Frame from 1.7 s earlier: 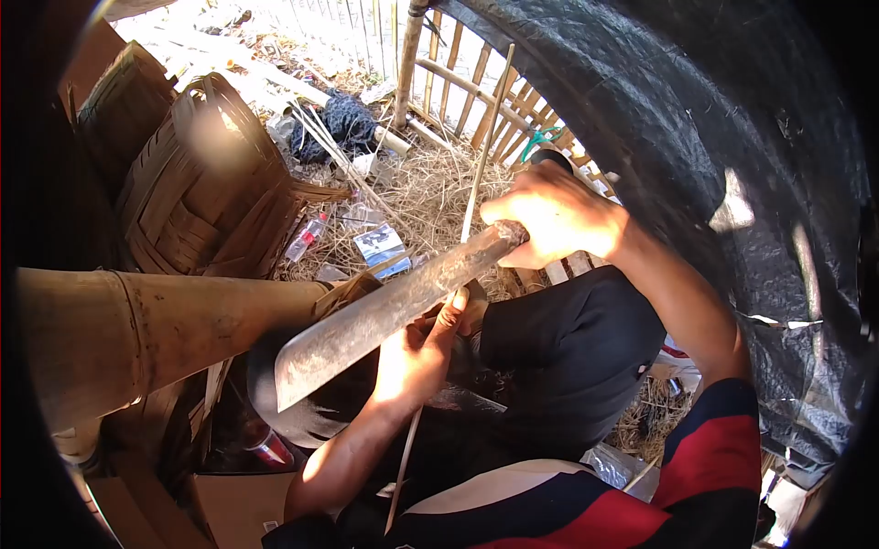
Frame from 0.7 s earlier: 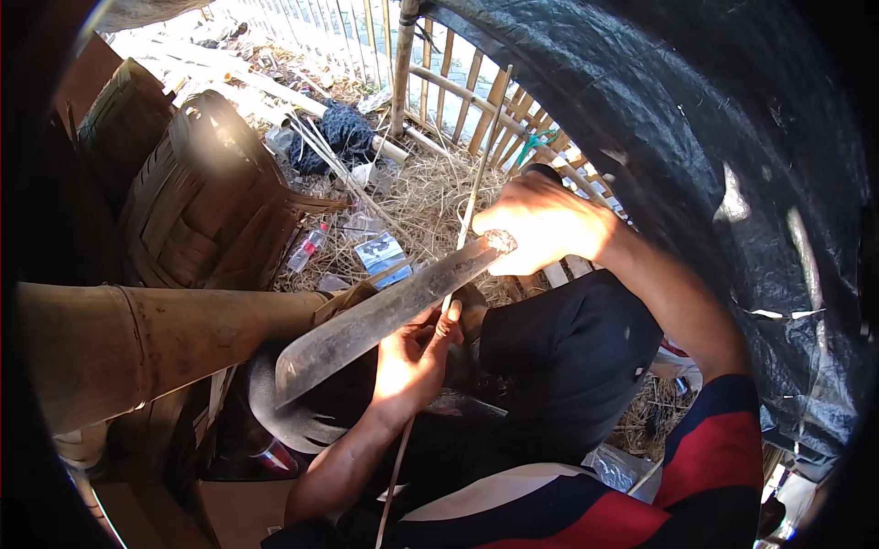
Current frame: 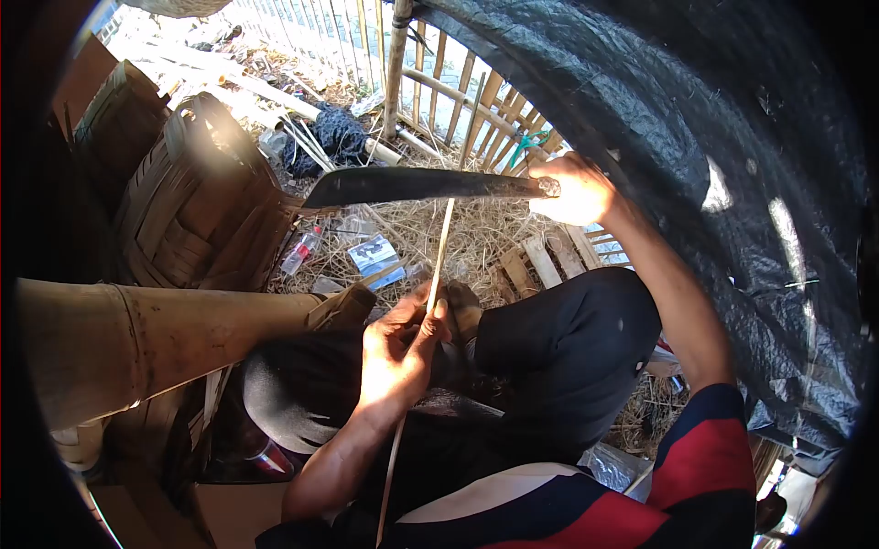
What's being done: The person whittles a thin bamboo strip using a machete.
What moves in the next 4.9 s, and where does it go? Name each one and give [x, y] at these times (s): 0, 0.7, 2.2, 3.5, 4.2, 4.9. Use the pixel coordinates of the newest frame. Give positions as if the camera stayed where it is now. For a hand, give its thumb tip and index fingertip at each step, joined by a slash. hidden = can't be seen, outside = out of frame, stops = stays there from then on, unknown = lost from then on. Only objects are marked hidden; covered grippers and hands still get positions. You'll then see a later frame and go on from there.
machete with black handle: [439, 184] [446, 215] [455, 206] [498, 150] [528, 131] [556, 91]
thin bamboo strip: [433, 299] [451, 289] [469, 280] [495, 278] [506, 276] [462, 259]
left hand: [446, 308]/[440, 282] [467, 299]/[462, 278] [475, 305]/[475, 290] [496, 308]/[497, 294] [504, 315]/[505, 298] [461, 281]/[467, 267]
right hand: [532, 211]/[534, 180] [540, 216]/[534, 193] [539, 214]/[534, 191] [562, 182]/[565, 175] [577, 176]/[586, 184] [578, 151]/[589, 171]

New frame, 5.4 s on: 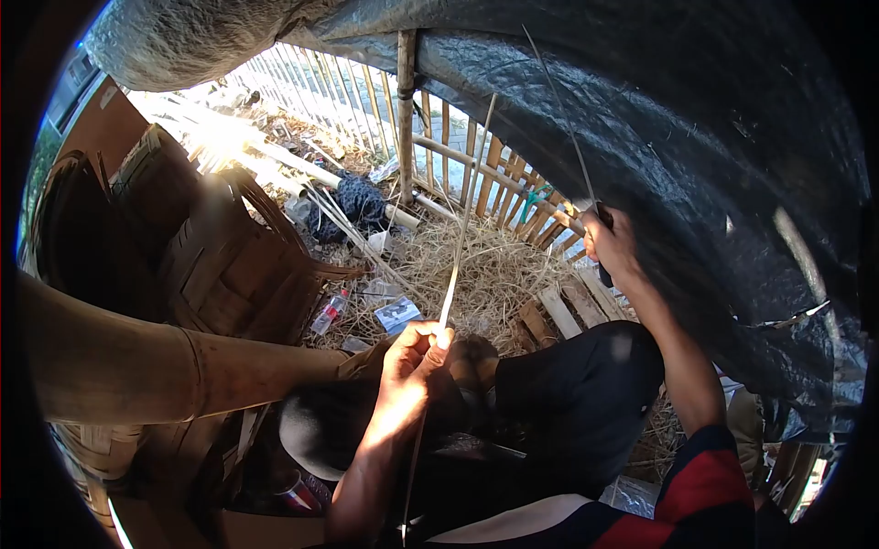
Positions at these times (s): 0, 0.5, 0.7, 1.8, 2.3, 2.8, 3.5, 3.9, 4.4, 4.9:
machete with black handle: [574, 144] [425, 318] [419, 327] [436, 295] [442, 326] [430, 341] [455, 287] [461, 258] [438, 307] [463, 257]
thin bamboo strip: [444, 318] [457, 325] [461, 322] [455, 321] [454, 325] [457, 328] [456, 329] [456, 332] stops
left hand: [446, 338]/[447, 335] [460, 325]/[461, 342] [464, 330]/[462, 346] [458, 338]/[454, 342] [458, 336]/[453, 354] [462, 342]/[456, 348] [463, 340]/[455, 346] [463, 345]/[456, 352] [460, 351]/[455, 351] [461, 359]/[458, 356]
right hand: [581, 215]/[587, 233] [508, 315]/[505, 283] [497, 316]/[497, 290] [511, 297]/[508, 263] [511, 314]/[504, 279] [500, 330]/[487, 294] [527, 291]/[527, 261] [530, 279]/[535, 249] [512, 303]/[507, 275] [529, 275]/[531, 251]

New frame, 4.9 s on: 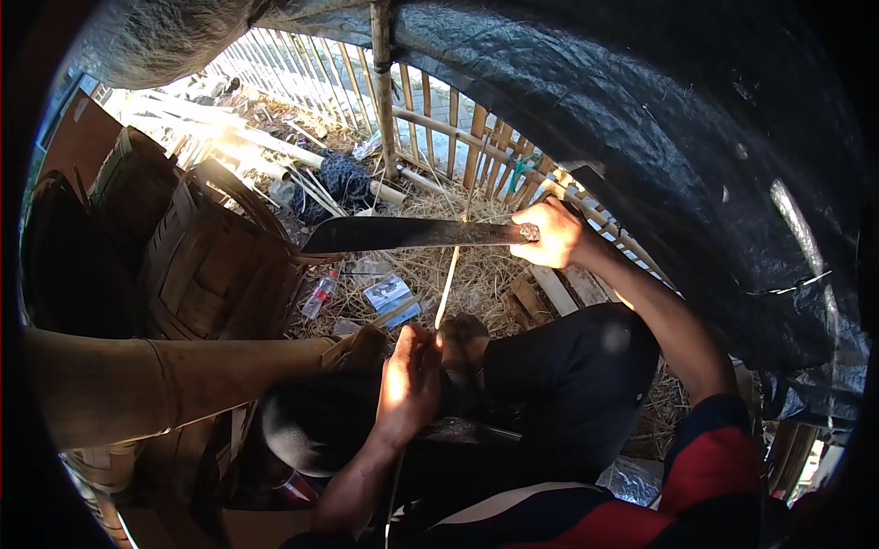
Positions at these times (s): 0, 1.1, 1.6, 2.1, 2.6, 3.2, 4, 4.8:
machete with black handle: [439, 233] [422, 312] [442, 265] [467, 181] [409, 310] [445, 251] stops
thin bamboo strip: [438, 324] [435, 327] [433, 326] [437, 329] [439, 329] [440, 327] [455, 331] [454, 330]
right hand: [513, 250]/[515, 223] [498, 299]/[488, 260] [518, 269]/[515, 237] [532, 229]/[538, 218] [484, 299]/[479, 267] [519, 260]/[519, 228] [517, 257]/[520, 228] [516, 264]/[514, 235]

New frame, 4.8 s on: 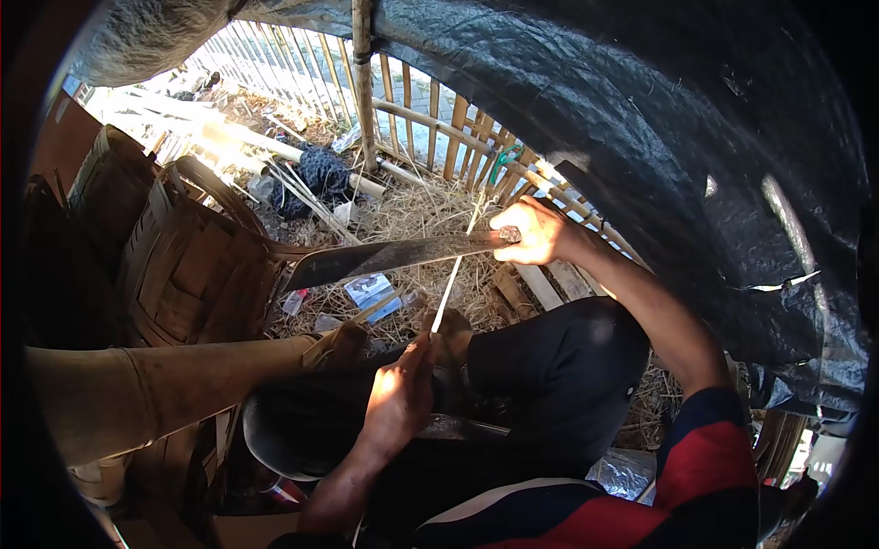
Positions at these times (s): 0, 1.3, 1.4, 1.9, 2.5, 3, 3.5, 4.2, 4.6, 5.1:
machete with black handle: [423, 251] [472, 190] [480, 180] [509, 149] [541, 89] [355, 210] [363, 349] [391, 299] [405, 228] [385, 324]
thin bamboo strip: [435, 328] [445, 336] [444, 336] [451, 336] [426, 315] [398, 307] [408, 305] [398, 320] [400, 324] [402, 332]
left hand: [427, 361]/[429, 335] [440, 368]/[442, 347] [438, 366]/[439, 346] [441, 370]/[445, 345] [418, 342]/[417, 368] [390, 333]/[400, 359] [396, 340]/[416, 356] [395, 333]/[401, 367] [398, 337]/[403, 370] [401, 338]/[408, 368]
right hand: [498, 259]/[496, 229] [535, 229]/[542, 226] [538, 220]/[546, 217] [546, 194]/[551, 198] [541, 165]/[548, 180] [456, 260]/[468, 249] [443, 328]/[430, 293] [471, 282]/[465, 249] [501, 233]/[507, 215] [466, 301]/[452, 264]

